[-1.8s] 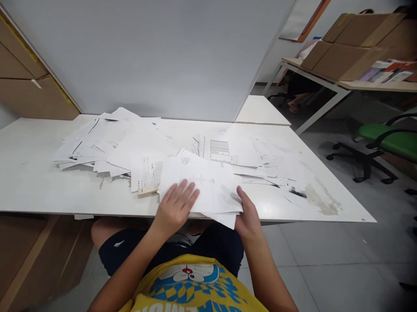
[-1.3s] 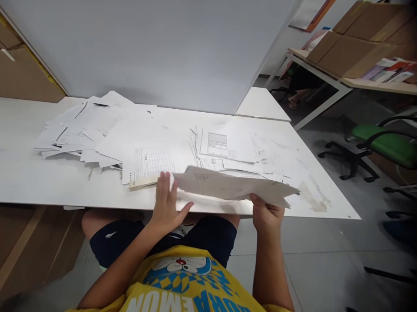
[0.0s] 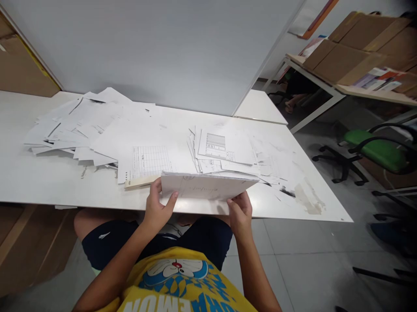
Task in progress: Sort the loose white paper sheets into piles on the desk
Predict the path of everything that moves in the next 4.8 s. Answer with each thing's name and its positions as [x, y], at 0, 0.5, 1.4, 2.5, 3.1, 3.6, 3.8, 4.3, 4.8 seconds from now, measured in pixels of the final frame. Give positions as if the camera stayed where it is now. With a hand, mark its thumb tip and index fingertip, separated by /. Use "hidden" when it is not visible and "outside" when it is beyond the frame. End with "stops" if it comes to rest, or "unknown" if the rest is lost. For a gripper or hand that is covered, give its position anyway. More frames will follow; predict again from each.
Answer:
white paper bundle with faint print and stamp: [205, 185] [202, 191] [189, 192] [225, 151] [224, 147] stops
white paper bundle with printed table: [147, 162] [147, 162] [147, 162] [147, 162] [141, 152] [141, 149] [142, 152] [142, 150] [151, 144]
cream stapler: [142, 182] [142, 182] [143, 181] [145, 190] stops
left hand: [173, 192]/[163, 178] [164, 197]/[163, 187] [151, 191]/[156, 173] [130, 191]/[141, 172] [125, 133]/[109, 118] [130, 136]/[124, 133] [132, 133]/[120, 126] [135, 133]/[131, 131] [122, 139]/[115, 131]
right hand: [229, 197]/[230, 190] [225, 193]/[226, 184] [214, 192]/[212, 192] [244, 158]/[246, 153] [157, 166]/[164, 149] [158, 163]/[165, 148] [160, 163]/[166, 149] [162, 163]/[166, 148] [181, 146]/[179, 136]

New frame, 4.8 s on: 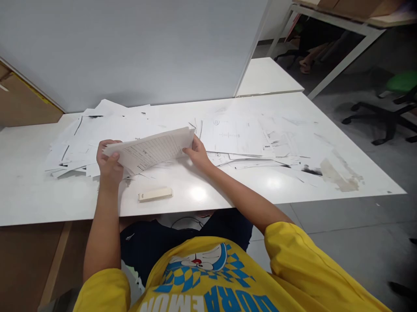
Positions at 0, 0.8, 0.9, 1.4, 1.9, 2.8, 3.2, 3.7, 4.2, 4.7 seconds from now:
white paper bundle with printed table: [151, 150] [155, 149] [158, 153] [207, 177] [206, 196] [214, 180] [236, 134] stops
white paper bundle with logo letterhead: hidden hidden hidden [155, 152] [155, 152] [155, 152] [155, 152] [148, 162] [147, 152] [156, 147]
cream stapler: [155, 194] [155, 194] [155, 194] [155, 194] [165, 189] [163, 193] [155, 195] stops
left hand: [121, 152]/[114, 146] [134, 152]/[129, 141] [138, 153]/[133, 144] [151, 163]/[154, 159] [178, 171]/[182, 164] [176, 171]/[175, 152] [137, 155]/[134, 145] [124, 146]/[119, 144] [127, 149]/[122, 149] [132, 147]/[133, 145]
right hand: [181, 145]/[178, 135] [183, 150]/[181, 149] [186, 154]/[188, 155] [231, 181]/[231, 178] [232, 200]/[233, 199] [244, 178]/[245, 180] [257, 143]/[268, 129] [174, 170]/[174, 167] [170, 172]/[169, 166] [181, 158]/[187, 137]

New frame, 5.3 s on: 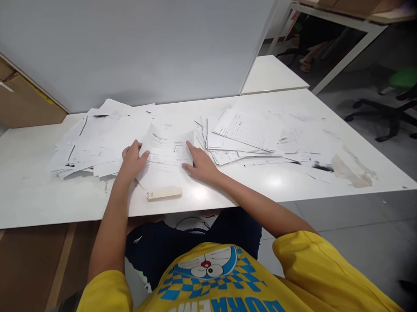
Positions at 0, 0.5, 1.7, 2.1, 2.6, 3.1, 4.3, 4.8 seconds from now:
white paper bundle with logo letterhead: [167, 147] [169, 152] [167, 150] [167, 147] [178, 143] [171, 150] [170, 154] [171, 149]
left hand: [146, 151]/[144, 148] [152, 153]/[146, 143] [151, 155]/[142, 136] [147, 150]/[140, 136] [126, 140]/[132, 130] [146, 148]/[146, 144] [148, 155]/[146, 154] [147, 151]/[147, 150]
right hand: [183, 164]/[184, 141] [178, 178]/[178, 148] [181, 174]/[179, 150] [190, 164]/[184, 162] [194, 168]/[184, 166] [192, 167]/[183, 165] [199, 141]/[198, 137] [197, 146]/[199, 140]

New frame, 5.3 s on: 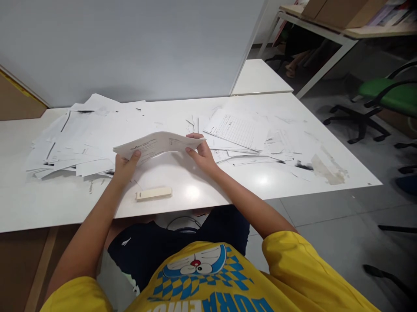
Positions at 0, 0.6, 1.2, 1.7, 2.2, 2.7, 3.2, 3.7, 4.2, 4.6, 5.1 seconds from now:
white paper bundle with logo letterhead: [160, 143] [160, 144] [182, 157] [206, 201] [206, 198] [206, 201] [226, 167] [242, 140] stops
blank-backed white paper bundle: hidden hidden hidden hidden hidden hidden [147, 153] [147, 153] [131, 160] [126, 159] [122, 157]
left hand: [140, 151]/[139, 149] [138, 150]/[139, 149] [121, 148]/[131, 146] [176, 166]/[178, 160] [178, 170]/[185, 163] [176, 168]/[180, 163] [171, 168]/[169, 158] [124, 175]/[112, 169] [128, 170]/[120, 165] [122, 170]/[114, 163] [113, 173]/[90, 163]
right hand: [185, 147]/[186, 138] [187, 145]/[186, 138] [208, 149]/[207, 142] [230, 194]/[228, 187] [230, 190]/[227, 184] [228, 193]/[224, 185] [251, 165]/[249, 160] [256, 154]/[284, 143] [174, 155]/[172, 143] [155, 162]/[153, 149] [151, 172]/[147, 158]

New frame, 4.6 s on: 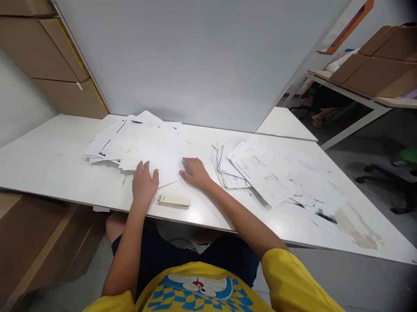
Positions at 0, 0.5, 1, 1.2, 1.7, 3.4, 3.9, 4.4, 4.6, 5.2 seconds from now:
blank-backed white paper bundle: [160, 162] [158, 160] [153, 162] [151, 164] [146, 156] [175, 159] [215, 163] [184, 121] [193, 127] [200, 124]
left hand: [155, 170]/[149, 163] [147, 170]/[132, 158] [140, 174]/[123, 164] [138, 172]/[129, 165] [142, 170]/[138, 166] [166, 163]/[156, 164] [189, 164]/[198, 155] [190, 134]/[183, 131] [199, 146]/[191, 138] [168, 125]/[174, 123]
right hand: [180, 171]/[181, 160] [176, 178]/[174, 166] [176, 181]/[171, 168] [176, 181]/[171, 169] [178, 175]/[174, 160] [196, 155]/[195, 148] [205, 151]/[201, 144] [213, 141]/[207, 143] [215, 143]/[210, 142] [223, 140]/[224, 136]

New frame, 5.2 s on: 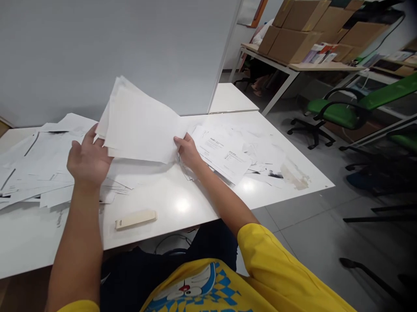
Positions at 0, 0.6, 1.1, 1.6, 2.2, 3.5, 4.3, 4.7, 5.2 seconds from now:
blank-backed white paper bundle: [140, 124] [145, 146] [141, 146] [164, 169] [198, 208] [226, 148] [218, 155] stops
fanned blank white paper sheets: hidden hidden hidden hidden [108, 170] [108, 170] [108, 170] [116, 173] [135, 180]
cream stapler: [136, 220] [136, 220] [136, 220] [136, 220] [144, 214] stops
left hand: [87, 138]/[105, 130] [128, 150]/[119, 145] [132, 150]/[120, 148] [125, 166]/[120, 158] [144, 202]/[151, 191] [146, 198]/[142, 182] [77, 170]/[64, 166] [88, 173]/[87, 167] [103, 176]/[99, 160]
right hand: [173, 137]/[175, 131] [176, 139]/[180, 135] [167, 145]/[167, 139] [194, 171]/[185, 158] [224, 209]/[217, 199] [242, 165]/[241, 153] [138, 162]/[147, 147] [142, 161]/[145, 148] [154, 161]/[154, 154]

